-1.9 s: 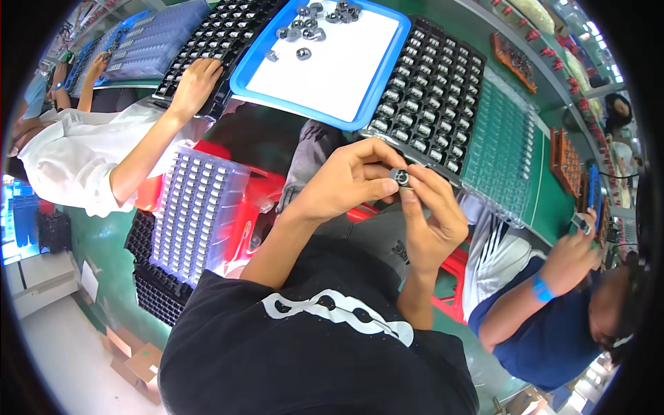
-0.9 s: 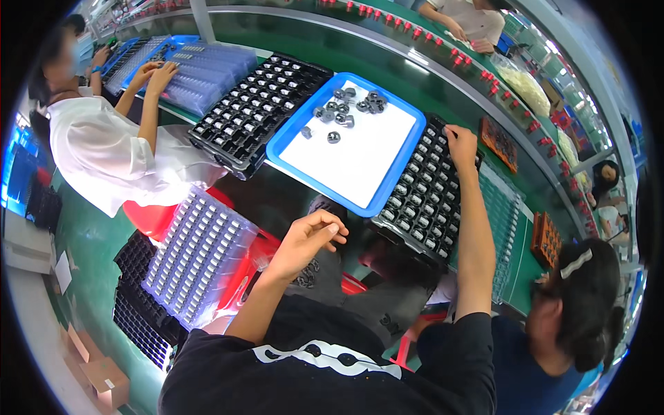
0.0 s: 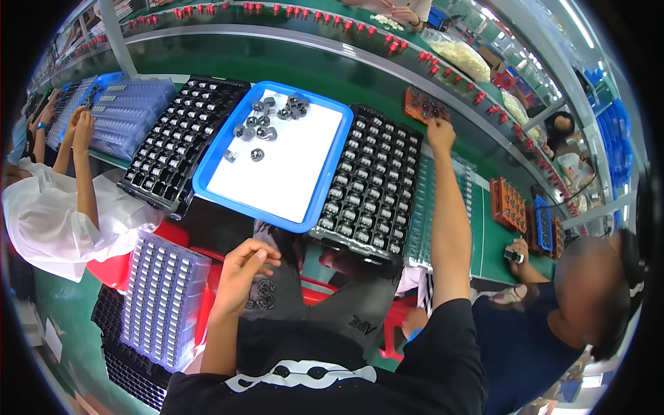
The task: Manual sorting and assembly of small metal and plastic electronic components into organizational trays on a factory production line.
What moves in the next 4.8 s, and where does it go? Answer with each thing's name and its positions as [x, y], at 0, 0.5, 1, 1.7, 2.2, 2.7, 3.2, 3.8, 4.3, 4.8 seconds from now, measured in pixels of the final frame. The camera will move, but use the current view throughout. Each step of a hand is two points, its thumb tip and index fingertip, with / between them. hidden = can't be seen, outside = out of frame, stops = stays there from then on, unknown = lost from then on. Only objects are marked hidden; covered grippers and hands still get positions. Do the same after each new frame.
orange fixture plate: [426, 108] [415, 107] [412, 105] [398, 99] [401, 96] [399, 91] [371, 93] [353, 120] [332, 153] [301, 165]
batch of gray plastic caps: [428, 107] [417, 106] [414, 104] [401, 99] [403, 98] [401, 93] [376, 93] [275, 139] stops
left hand: [263, 250]/[272, 253] [248, 250]/[256, 252] [251, 247]/[259, 250] [363, 84]/[363, 91] [382, 93]/[373, 95] [379, 90]/[363, 89] [360, 103]/[339, 92] [314, 170]/[311, 162] [344, 166]/[347, 152] [328, 177]/[329, 162]
right hand: [431, 119]/[433, 121] [440, 123]/[444, 133] [434, 121]/[444, 129] [423, 117]/[430, 123] [424, 118]/[430, 123] [426, 113]/[429, 121] [418, 106]/[418, 110] [357, 72]/[364, 77] [371, 80]/[383, 83] [351, 78]/[371, 83]

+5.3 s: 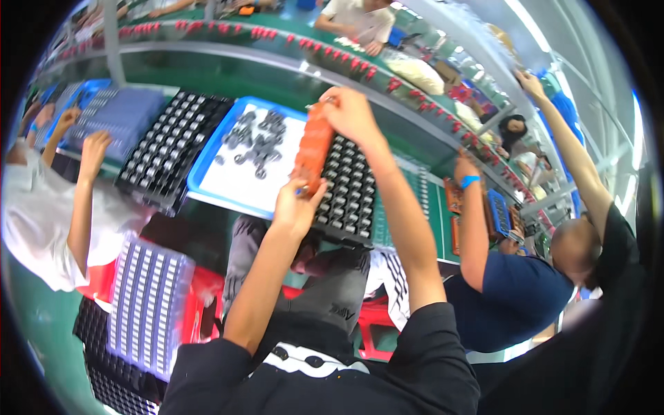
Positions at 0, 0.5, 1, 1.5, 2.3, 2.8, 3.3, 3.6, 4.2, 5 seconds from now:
orange fixture plate: [312, 149] [308, 138] [327, 142] [335, 154] [348, 161] [364, 112] [354, 89] [349, 88] [342, 86] [363, 82]
left hand: [306, 180]/[306, 171] [292, 175]/[293, 162] [302, 177]/[287, 152] [308, 180]/[295, 153] [312, 177]/[305, 149] [292, 129]/[284, 112] [248, 290]/[251, 293] [252, 278]/[250, 281] [252, 278]/[250, 281] [266, 277]/[260, 279]
right hand: [329, 105]/[326, 99] [341, 111]/[340, 105] [373, 138]/[372, 121] [382, 153]/[380, 138] [392, 176]/[385, 157] [391, 135]/[387, 130] [364, 98]/[367, 98] [359, 93]/[362, 94] [357, 95]/[357, 93] [403, 223]/[399, 220]

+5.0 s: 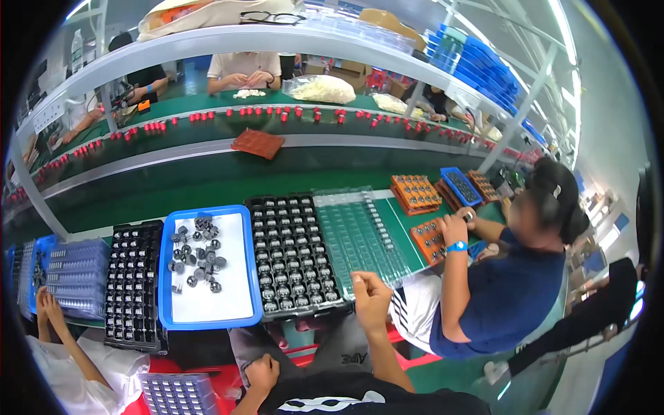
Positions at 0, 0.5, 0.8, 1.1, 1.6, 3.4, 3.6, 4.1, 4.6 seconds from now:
gray plastic cap with pins: hidden hidden hidden hidden hidden [277, 338] [275, 339] [288, 344] [295, 351]
small silver metal cylinder: hidden hidden hidden hidden hidden [313, 334] [308, 337] [300, 338] [303, 347]
left hand: [272, 360]/[268, 364] [235, 375]/[243, 376] [141, 317]/[137, 311] [244, 379]/[239, 373] [212, 313]/[207, 307] [281, 349]/[275, 329] [279, 348]/[270, 328] [294, 354]/[280, 332] [304, 362]/[289, 341]
right hand: [357, 276]/[352, 275] [364, 323]/[363, 325] [386, 259]/[387, 258] [379, 237]/[387, 238] [390, 233]/[393, 232] [317, 337]/[307, 326] [316, 341]/[305, 327] [302, 345]/[301, 330] [304, 356]/[303, 338]

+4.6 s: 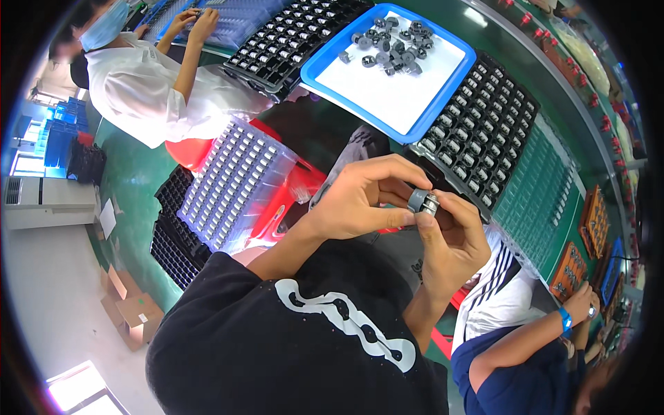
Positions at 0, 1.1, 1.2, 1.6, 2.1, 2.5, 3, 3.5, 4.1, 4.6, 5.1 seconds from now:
gray plastic cap with pins: [418, 200] [411, 235] [410, 234] [413, 234] [416, 231] [418, 229] [417, 232] [418, 231] [412, 237] [413, 240] [409, 248]
small silver metal cylinder: [430, 205] [425, 239] [423, 239] [423, 239] [428, 236] [428, 232] [427, 236] [431, 238] [426, 242] [426, 245] [422, 249]
left hand: [411, 221]/[424, 184] [399, 255]/[417, 215] [399, 254]/[417, 213] [403, 253]/[420, 216] [406, 247]/[421, 213] [410, 245]/[422, 210] [408, 245]/[424, 212] [401, 252]/[427, 213] [397, 255]/[421, 218] [396, 260]/[424, 224] [392, 268]/[420, 232]
right hand: [419, 216]/[440, 198] [410, 251]/[440, 235] [409, 251]/[437, 233] [409, 251]/[438, 234] [408, 245]/[439, 228] [419, 245]/[441, 223] [418, 249]/[437, 230] [420, 246]/[439, 230] [415, 261]/[480, 238] [413, 265]/[477, 249] [401, 263]/[460, 244]

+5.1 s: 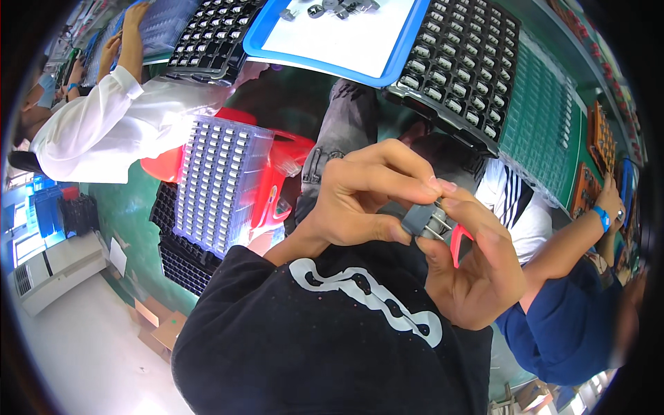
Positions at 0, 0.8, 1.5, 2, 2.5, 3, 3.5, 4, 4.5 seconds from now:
black tray filled with components: [458, 64] [458, 64] [458, 64] [458, 64] [442, 58] [452, 53] [482, 49] outside outside
gray plastic cap with pins: [419, 219] [482, 50] hidden hidden hidden hidden hidden hidden hidden
small silver metal cylinder: [437, 223] [488, 50] hidden hidden hidden hidden hidden hidden hidden
left hand: [404, 246]/[429, 196] [405, 112]/[391, 67] [334, 104]/[334, 90] outside [474, 7]/[466, 2] outside outside outside outside
right hand: [414, 241]/[486, 213] [492, 55]/[489, 50] outside [492, 115]/[479, 118] [455, 136]/[446, 132] [463, 118]/[465, 121] [513, 106]/[514, 110] [559, 27]/[555, 30] outside

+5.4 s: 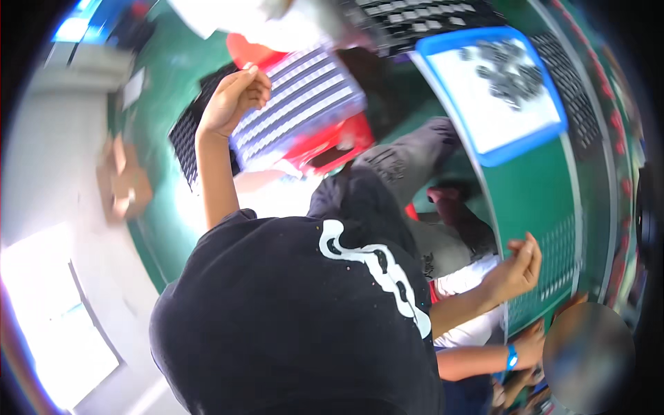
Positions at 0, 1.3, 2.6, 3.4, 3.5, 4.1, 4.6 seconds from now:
empty black compartment tray: hidden [224, 113] [188, 134] [156, 198] [154, 189] [158, 173] [170, 153]
empty black compartment tray: hidden [226, 116] [190, 137] [155, 210] [142, 225] [161, 251] [163, 177]
left hand: [252, 69]/[266, 87] [234, 138]/[239, 145] [191, 166]/[199, 168] [180, 238]/[185, 231] [168, 248]/[173, 236] [202, 221]/[197, 215] [205, 207]/[203, 193]
right hand: [529, 244]/[529, 234] [364, 188]/[362, 187] [340, 191]/[338, 187] [169, 193]/[181, 191] [175, 167]/[188, 167] [189, 169]/[201, 170] [200, 168]/[208, 169]

